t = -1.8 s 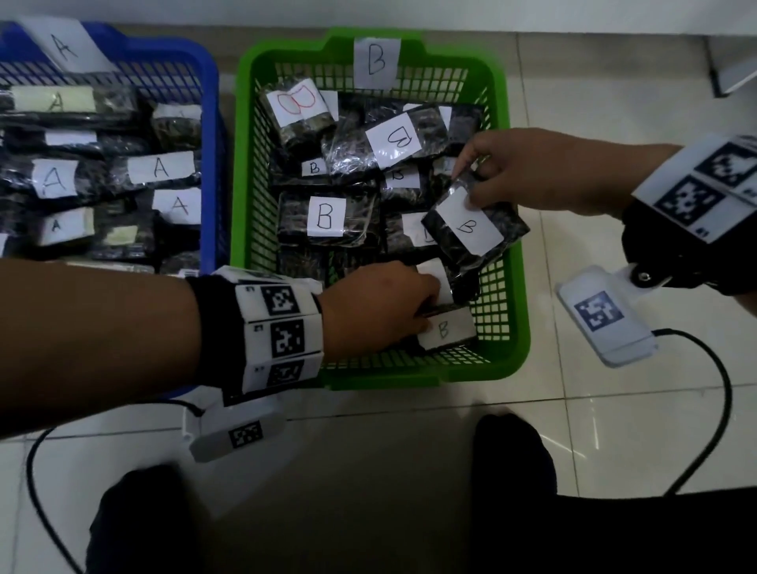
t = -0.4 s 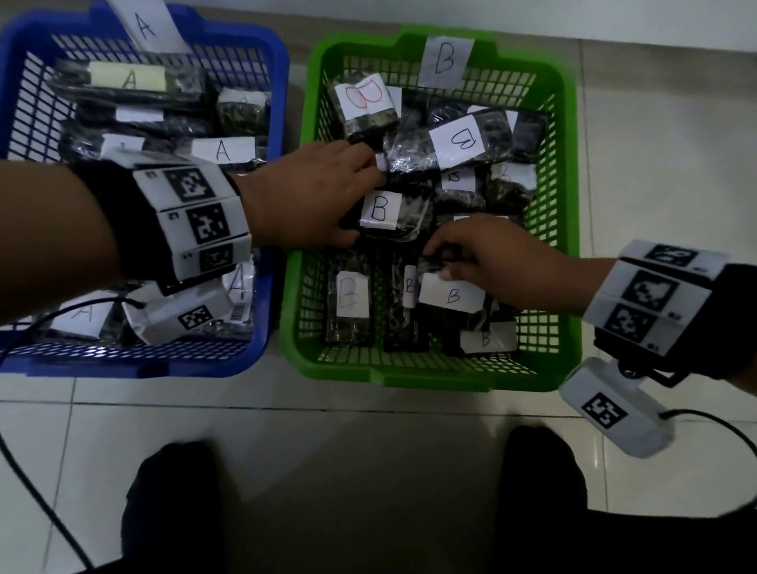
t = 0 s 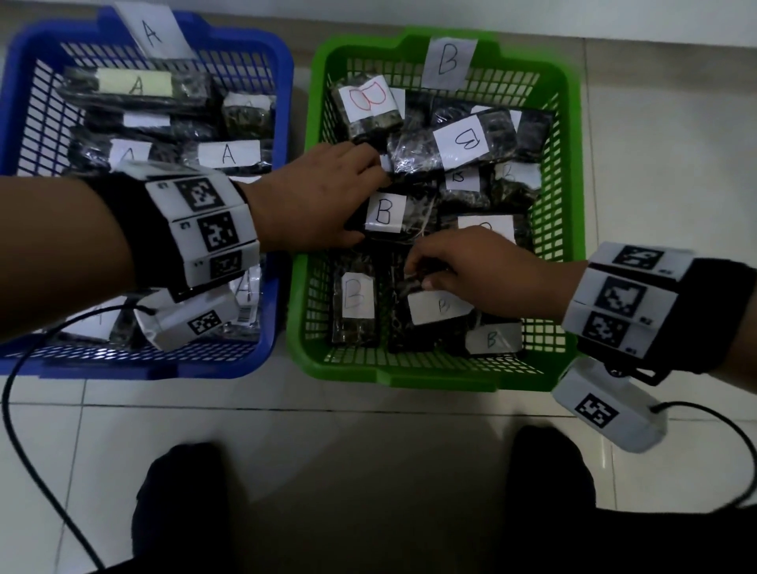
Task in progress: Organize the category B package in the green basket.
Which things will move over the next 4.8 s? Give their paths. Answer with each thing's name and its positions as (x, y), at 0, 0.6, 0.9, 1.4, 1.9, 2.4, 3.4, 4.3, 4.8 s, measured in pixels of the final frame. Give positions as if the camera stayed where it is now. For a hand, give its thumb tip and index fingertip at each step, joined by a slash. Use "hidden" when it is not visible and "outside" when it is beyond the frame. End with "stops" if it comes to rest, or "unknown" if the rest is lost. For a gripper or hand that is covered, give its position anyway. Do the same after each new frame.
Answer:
short black wrapped package with wide B label: (440, 307) (374, 299) (376, 305) (369, 320) stops
long shiny wrapped package with black B label: (454, 142) (454, 142) (454, 142) (454, 142) (454, 144) (475, 182) (482, 306) (463, 334) (463, 335)
small wrapped package with red B label: (369, 105) (369, 105) (369, 105) (369, 105) (369, 105) (369, 105) (369, 105) (378, 116) (373, 276)
left hand: (358, 242)/(377, 180) (361, 227)/(375, 212) (357, 241)/(377, 212) (350, 245)/(380, 189) (363, 240)/(381, 190) (362, 243)/(378, 192) (373, 323)/(403, 279) (348, 137)/(394, 86) (373, 306)/(390, 245)
right hand: (421, 281)/(400, 267) (383, 269)/(362, 258) (407, 295)/(390, 289) (437, 238)/(415, 235) (481, 174)/(479, 121) (482, 198)/(486, 151) (503, 304)/(502, 275) (480, 338)/(481, 308) (483, 341)/(482, 308)

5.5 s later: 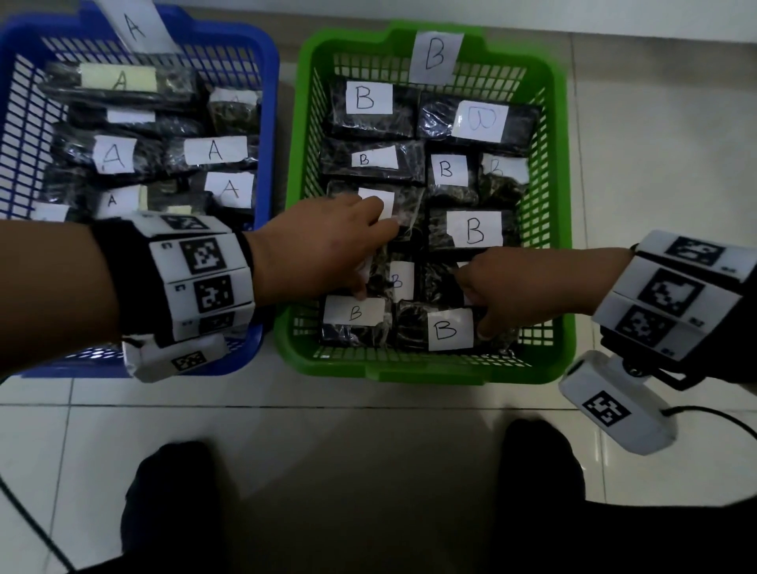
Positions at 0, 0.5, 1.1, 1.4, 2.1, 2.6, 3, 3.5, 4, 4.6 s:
small wrapped package with red B label: (369, 270) (371, 271) (374, 265) (356, 253) stops
long black package with faint blue B label: (479, 122) (477, 122) (521, 78) (489, 187) (449, 195) (447, 198) (449, 192) (444, 209) (449, 194) (449, 194)
left hand: (353, 298)/(371, 243) (373, 299)/(368, 243) (377, 291)/(376, 240) (382, 293)/(375, 230) (363, 237)/(374, 181) (363, 263)/(402, 185) (374, 278)/(407, 184) (376, 290)/(404, 198) (383, 272)/(412, 185) (368, 232)/(390, 181)
right hand: (475, 334)/(482, 303) (485, 159)/(501, 105) (545, 20)/(561, 14) (492, 131)/(492, 118) (440, 224)/(447, 162) (450, 238)/(449, 165) (454, 224)/(446, 154) (446, 256)/(437, 182) (462, 196)/(476, 150) (486, 229)/(498, 184)

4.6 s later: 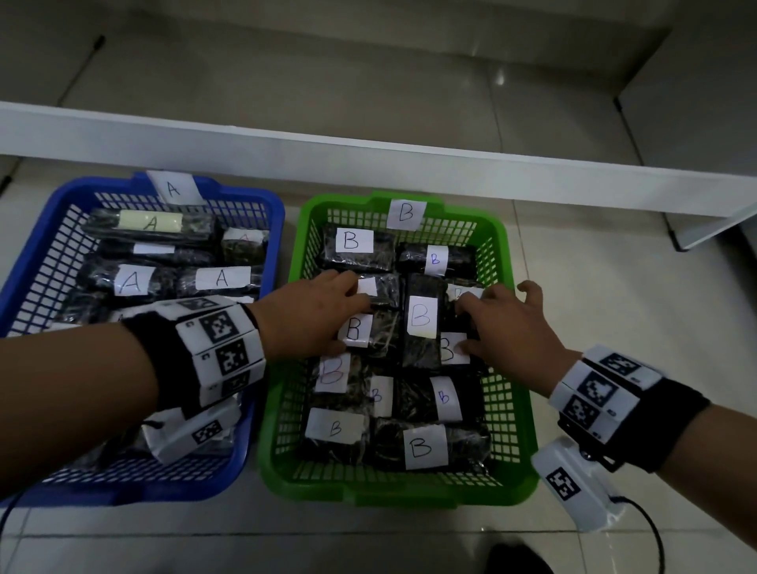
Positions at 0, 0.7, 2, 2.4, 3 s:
left hand: (348, 350)/(369, 305) (336, 362)/(352, 339) (342, 378)/(353, 356) (343, 376)/(357, 350) (328, 391)/(363, 326)
right hand: (452, 346)/(460, 309) (434, 373)/(446, 340) (373, 448)/(359, 432) (369, 435)/(357, 417) (442, 348)/(437, 304)

